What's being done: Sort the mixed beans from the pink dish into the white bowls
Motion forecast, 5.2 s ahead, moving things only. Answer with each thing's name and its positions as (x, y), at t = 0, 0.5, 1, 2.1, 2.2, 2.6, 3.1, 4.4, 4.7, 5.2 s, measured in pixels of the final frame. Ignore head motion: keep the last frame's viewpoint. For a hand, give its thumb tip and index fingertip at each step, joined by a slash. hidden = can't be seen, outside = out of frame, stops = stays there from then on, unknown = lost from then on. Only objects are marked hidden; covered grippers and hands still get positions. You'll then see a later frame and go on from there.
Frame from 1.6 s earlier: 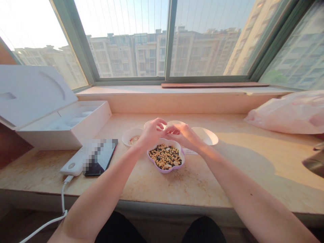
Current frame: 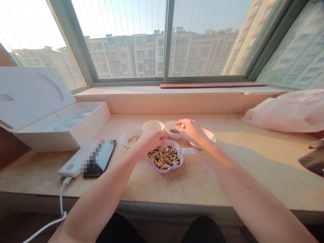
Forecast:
yellow bean: (164, 139) (155, 129) hidden hidden hidden hidden hidden hidden hidden hidden
black bean: hidden hidden hidden (165, 148) (165, 145) (169, 144) (170, 145) (170, 134) hidden hidden
left hand: (163, 142)/(165, 144) (154, 131)/(158, 134) (156, 136)/(153, 141) (157, 133)/(156, 139) (160, 139)/(159, 145) (161, 149)/(161, 155) (159, 145)/(162, 149) (157, 134)/(158, 138) (167, 151)/(168, 157) (162, 149)/(165, 156)
right hand: (176, 127)/(175, 128) (167, 146)/(161, 149) (164, 152)/(160, 156) (165, 149)/(165, 151) (168, 147)/(165, 150) (174, 147)/(170, 150) (176, 147)/(170, 149) (170, 136)/(171, 138) (178, 130)/(174, 131) (176, 136)/(173, 137)

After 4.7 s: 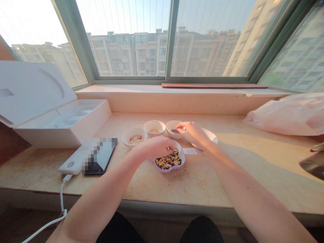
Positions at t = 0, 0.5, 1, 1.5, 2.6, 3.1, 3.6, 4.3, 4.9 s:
black bean: hidden hidden hidden hidden hidden (171, 155) (171, 153) (175, 130) hidden
left hand: (168, 151)/(169, 157) (164, 149)/(166, 155) (162, 152)/(166, 156) (165, 153)/(167, 159) (165, 153)/(169, 158) (158, 133)/(160, 136) (153, 129)/(158, 130) (157, 136)/(163, 140) (163, 157)/(169, 157)
right hand: (179, 130)/(176, 131) (177, 136)/(175, 137) (179, 150)/(175, 153) (180, 149)/(176, 151) (181, 150)/(176, 154) (177, 158)/(177, 160) (176, 155)/(175, 157) (176, 125)/(174, 132) (181, 126)/(179, 127)

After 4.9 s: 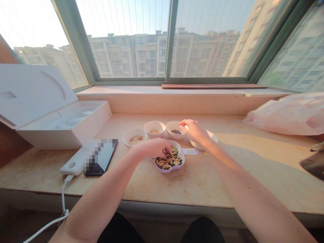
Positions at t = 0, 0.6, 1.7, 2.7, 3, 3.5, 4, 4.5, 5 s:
black bean: hidden hidden hidden (167, 141) (172, 130) hidden hidden hidden hidden
yellow bean: hidden hidden hidden hidden hidden hidden hidden (163, 153) (162, 143)
left hand: (163, 158)/(170, 158) (163, 154)/(168, 159) (154, 133)/(154, 138) (157, 132)/(159, 136) (160, 134)/(162, 140) (154, 155)/(162, 160) (155, 155)/(162, 161) (156, 154)/(164, 159) (158, 144)/(164, 146)
right hand: (181, 127)/(179, 127) (179, 128)/(178, 129) (172, 145)/(167, 149) (168, 142)/(166, 143) (175, 131)/(172, 133) (181, 128)/(178, 129) (178, 129)/(176, 130) stops

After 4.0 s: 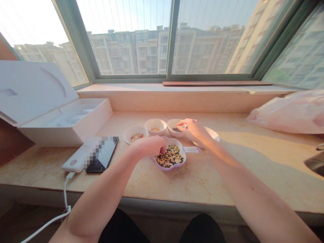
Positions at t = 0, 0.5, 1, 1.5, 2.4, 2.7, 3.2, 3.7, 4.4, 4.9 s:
yellow bean: hidden (164, 151) (163, 141) (157, 127) hidden hidden hidden hidden hidden hidden
left hand: (156, 153)/(163, 159) (156, 152)/(165, 156) (159, 142)/(165, 144) (155, 128)/(160, 128) (157, 128)/(162, 126) (156, 127)/(161, 126) (161, 133)/(163, 137) (160, 147)/(164, 153) (161, 145)/(166, 150) (157, 128)/(164, 125)
right hand: (179, 127)/(177, 128) (178, 127)/(177, 128) (177, 127)/(175, 128) (164, 148)/(158, 153) (161, 151)/(160, 155) (161, 148)/(159, 153) (179, 126)/(176, 127) (180, 126)/(177, 127) (178, 126)/(177, 128) (176, 128)/(174, 129)

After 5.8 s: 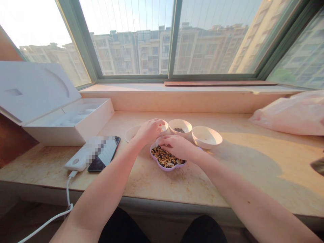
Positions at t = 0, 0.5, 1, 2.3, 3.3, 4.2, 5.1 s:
left hand: (161, 128)/(166, 126) (161, 130)/(166, 127) (161, 129)/(166, 128) (163, 147)/(166, 154) (156, 127)/(161, 125) (158, 128)/(162, 128) (155, 127)/(158, 128)
right hand: (164, 146)/(159, 150) (162, 148)/(159, 154) (165, 148)/(159, 149) (180, 126)/(179, 127) (175, 129)/(175, 129) (176, 155)/(167, 159) (173, 155)/(170, 158)

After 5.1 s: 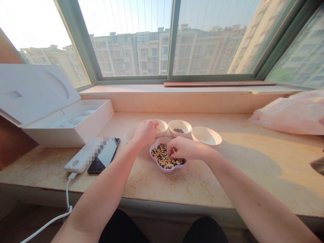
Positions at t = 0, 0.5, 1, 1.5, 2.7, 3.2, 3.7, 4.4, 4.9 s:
black bean: (169, 155) (178, 127) hidden hidden hidden hidden hidden hidden hidden
yellow bean: hidden hidden hidden (166, 156) (167, 128) hidden hidden hidden hidden
yellow bean: hidden hidden hidden hidden hidden hidden (166, 155) (163, 131) (157, 128)
left hand: (154, 128)/(158, 129) (160, 132)/(164, 135) (161, 155)/(169, 160) (162, 157)/(164, 161) (166, 129)/(169, 132) (165, 138)/(169, 139) (160, 155)/(163, 162) (160, 134)/(165, 135) (157, 129)/(157, 134)
right hand: (172, 156)/(170, 159) (181, 128)/(177, 128) (182, 128)/(179, 128) (180, 129)/(178, 129) (169, 129)/(166, 129) (174, 128)/(174, 132) (181, 127)/(179, 130) (174, 135)/(174, 137) (175, 164)/(173, 168)

